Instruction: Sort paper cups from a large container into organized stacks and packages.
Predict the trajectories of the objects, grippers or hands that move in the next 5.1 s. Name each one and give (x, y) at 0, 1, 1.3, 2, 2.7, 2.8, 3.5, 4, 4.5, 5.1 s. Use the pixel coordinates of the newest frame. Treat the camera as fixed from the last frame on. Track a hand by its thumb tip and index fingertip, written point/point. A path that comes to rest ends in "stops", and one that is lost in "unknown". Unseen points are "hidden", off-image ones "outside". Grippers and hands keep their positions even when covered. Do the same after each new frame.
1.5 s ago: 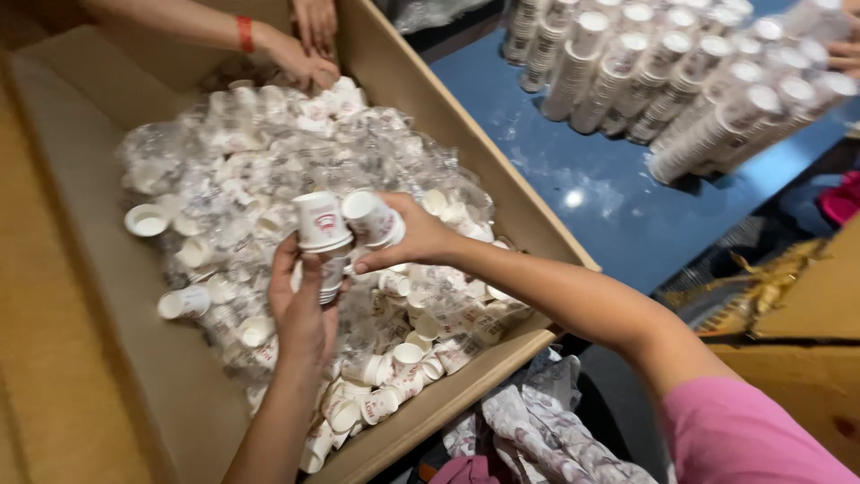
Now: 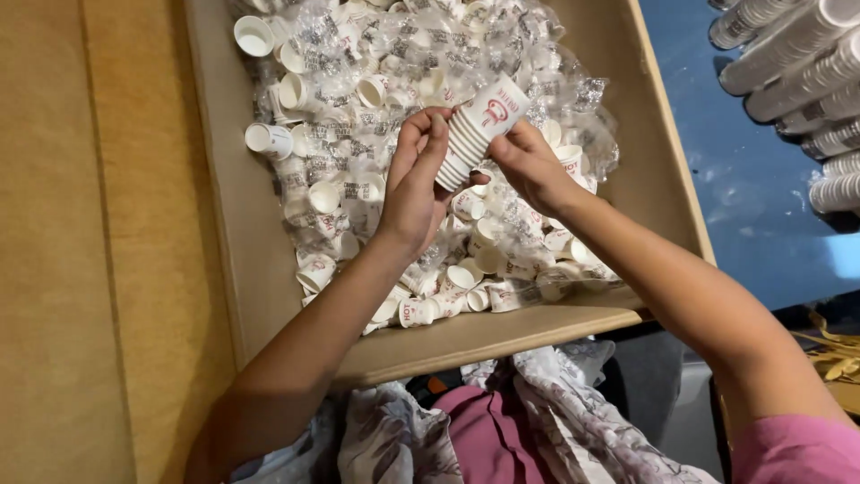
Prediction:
tall stack of white paper cups: (470, 141) (453, 118) (443, 117) (449, 115) (440, 115) (437, 114) (439, 117) (467, 139) (459, 178) (447, 136)
short stack of white paper cups: hidden hidden hidden hidden hidden hidden hidden (533, 77) (475, 141) hidden
left hand: (436, 121)/(454, 110) (425, 114)/(452, 117) (421, 117)/(445, 112) (423, 114)/(448, 117) (414, 111)/(439, 119) (413, 112)/(435, 122) (414, 112)/(439, 116) (449, 125)/(468, 130) (469, 134)/(471, 153) (436, 104)/(457, 111)
right hand: (501, 141)/(473, 119) (447, 146)/(441, 120) (445, 142)/(444, 126) (456, 149)/(455, 121) (498, 76)/(500, 71) (499, 63)/(503, 65) (467, 209)/(454, 178) (537, 80)/(543, 38) (474, 198)/(468, 101) (561, 91)/(558, 62)

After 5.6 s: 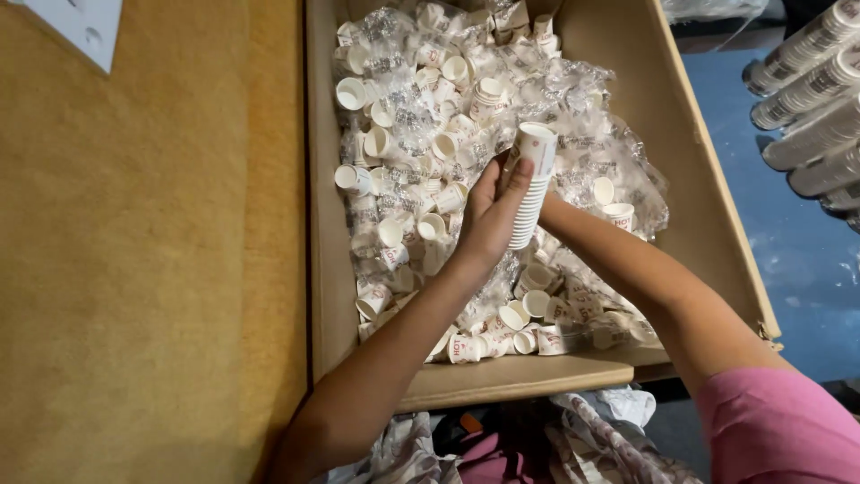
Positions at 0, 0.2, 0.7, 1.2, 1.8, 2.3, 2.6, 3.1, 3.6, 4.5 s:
tall stack of white paper cups: (529, 186) (521, 190) (516, 192) (524, 209) (524, 205) (523, 226) (519, 226) (529, 217) (531, 208) (499, 177)
short stack of paper cups printed HOT: hidden hidden hidden hidden (545, 174) (631, 126) (628, 139) (559, 168) (542, 168) hidden
left hand: (522, 162)/(531, 167) (517, 168)/(529, 163) (512, 168)/(523, 168) (515, 180)/(527, 179) (519, 177)/(530, 176) (544, 204)/(525, 193) (535, 198)/(526, 194) (519, 197)/(525, 210) (521, 189)/(518, 167) (495, 165)/(492, 144)
right hand: (476, 184)/(476, 179) (491, 177)/(488, 187) (537, 268)/(544, 251) (486, 252)/(495, 214) (527, 204)/(538, 147) (612, 169)/(629, 81) (610, 181)/(621, 91) (544, 213)/(539, 130) (542, 199)/(537, 129) (529, 248)/(521, 221)

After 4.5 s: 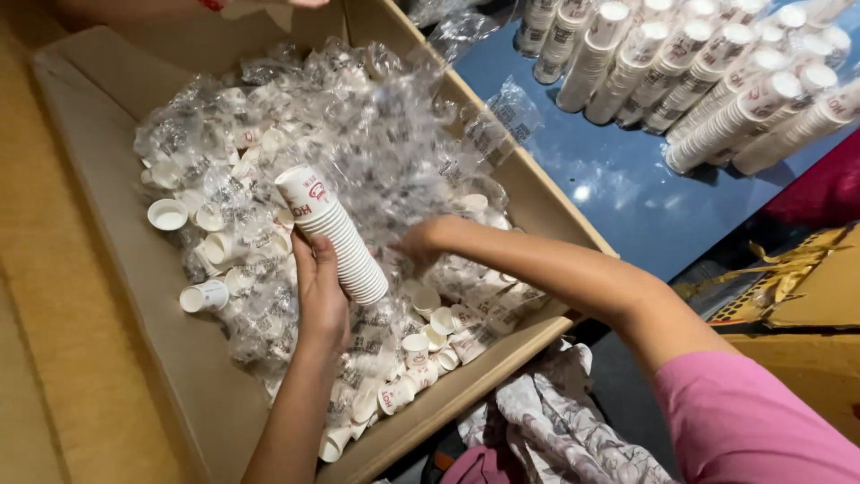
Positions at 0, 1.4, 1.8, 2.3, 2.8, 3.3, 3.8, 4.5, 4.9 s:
tall stack of white paper cups: (335, 237) (321, 214) (329, 221) (335, 228) (344, 230) (356, 232) (357, 217) (384, 231) (373, 210)
white paper cup: hidden hidden hidden hidden hidden hidden (396, 192) (392, 155) (366, 170)
left hand: (319, 233)/(316, 208) (306, 227)/(296, 200) (312, 227)/(307, 199) (320, 232)/(315, 204) (329, 234)/(324, 205) (333, 238)/(332, 207) (336, 222)/(331, 194) (376, 227)/(364, 201) (366, 225)/(352, 196)
right hand: (415, 274)/(400, 250) (287, 176)/(236, 166) (428, 221)/(412, 219) (418, 244)/(416, 206) (436, 236)/(430, 207) (435, 227)/(428, 215) (407, 206)/(381, 186) (399, 172)/(370, 164) (389, 234)/(356, 192)

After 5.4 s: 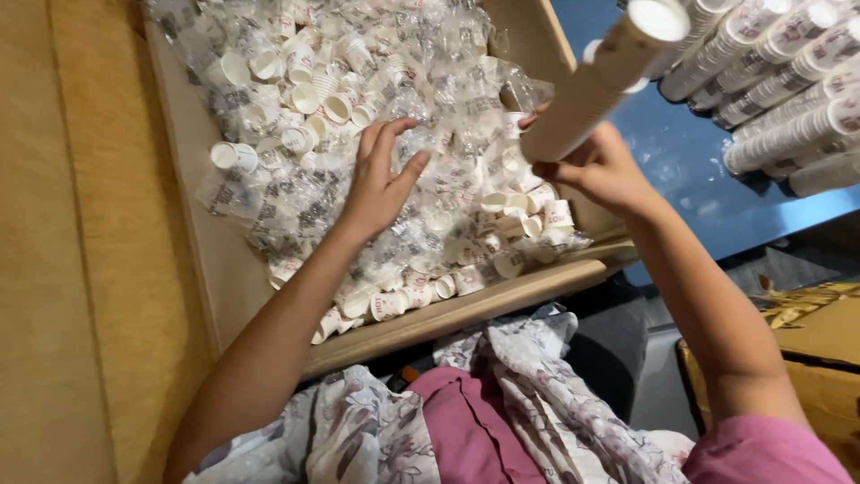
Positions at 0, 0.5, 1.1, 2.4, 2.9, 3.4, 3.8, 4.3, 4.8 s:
tall stack of white paper cups: (602, 83) (713, 204) (695, 223) (766, 237) (766, 237) (708, 223) (740, 266) (696, 323) (687, 394)
clear plastic sleeve: hidden hidden (493, 110) (729, 316) (719, 264) (703, 216) (735, 261) (686, 320) (670, 384)
left hand: (424, 150)/(413, 114) (448, 198)/(464, 180) (498, 137)/(496, 107) outside (777, 163)/(762, 177) (657, 212)/(652, 208) (674, 247)/(669, 235) (668, 264)/(667, 259) (731, 297)/(732, 288)
right hand: (535, 174)/(533, 119) (646, 236)/(683, 215) (632, 255)/(680, 231) outside (824, 200)/(805, 205) (684, 232)/(697, 229) (718, 269)/(725, 279) (696, 279)/(686, 282) (751, 322)/(728, 324)

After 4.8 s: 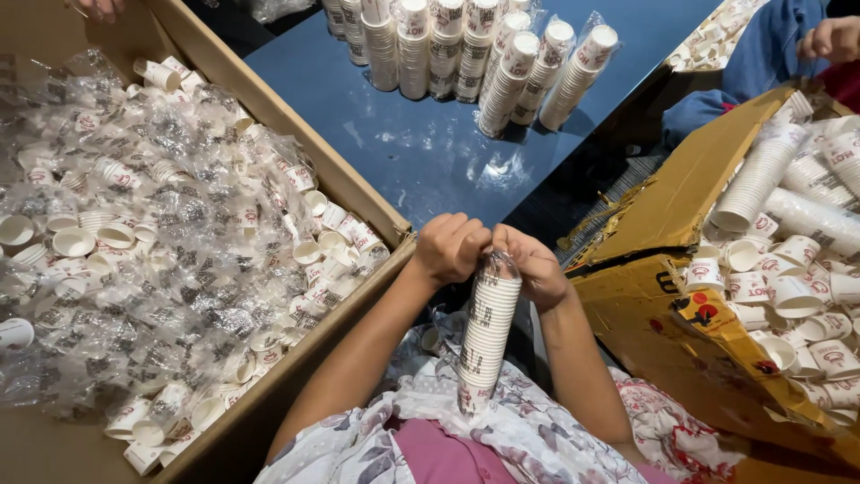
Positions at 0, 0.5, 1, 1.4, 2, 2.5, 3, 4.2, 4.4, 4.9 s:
tall stack of white paper cups: (488, 333) (499, 298) (470, 182) (472, 180) (475, 185) (489, 194) (481, 191) (529, 148) (559, 113) (514, 48)
clear plastic sleeve: (488, 329) (495, 300) (467, 180) (469, 178) (472, 184) (486, 193) (478, 190) (533, 143) (562, 111) (514, 48)
left hand: (487, 234)/(480, 228) (481, 182)/(463, 171) (499, 207)/(477, 155) (492, 192)/(466, 144) (489, 202)/(476, 187) (497, 216)/(496, 196) (497, 209)/(492, 194) (464, 181)/(472, 182) (456, 175)/(441, 161) (412, 173)/(381, 156)
right hand: (511, 244)/(505, 254) (538, 209)/(527, 212) (569, 135)/(589, 136) (482, 187)/(488, 179) (505, 160)/(502, 153) (496, 182)/(504, 166) (499, 178)/(512, 170) (497, 175)/(489, 158) (512, 132)/(535, 114) (492, 91)/(515, 79)

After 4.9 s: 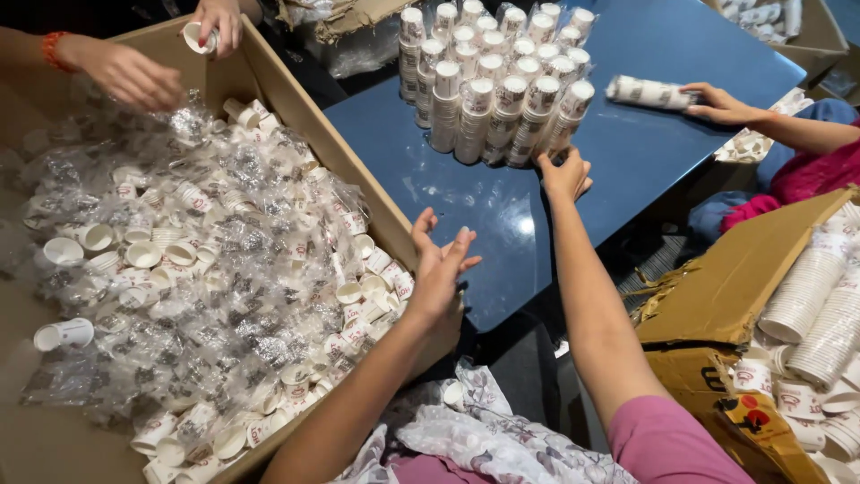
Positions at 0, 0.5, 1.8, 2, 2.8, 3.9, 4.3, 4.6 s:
left hand: (460, 229)/(431, 207) (217, 299)/(198, 283) (186, 317)/(181, 324) (181, 304)/(178, 321) (136, 284)/(148, 291) (239, 271)/(236, 253) (236, 277)/(240, 267) (235, 277)/(243, 267)
right hand: (537, 156)/(560, 148) (544, 182)/(580, 160) (246, 368)/(187, 335) (260, 370)/(231, 382) (336, 308)/(336, 297) (241, 275)/(238, 257) (317, 303)/(314, 294) (326, 283)/(316, 267)

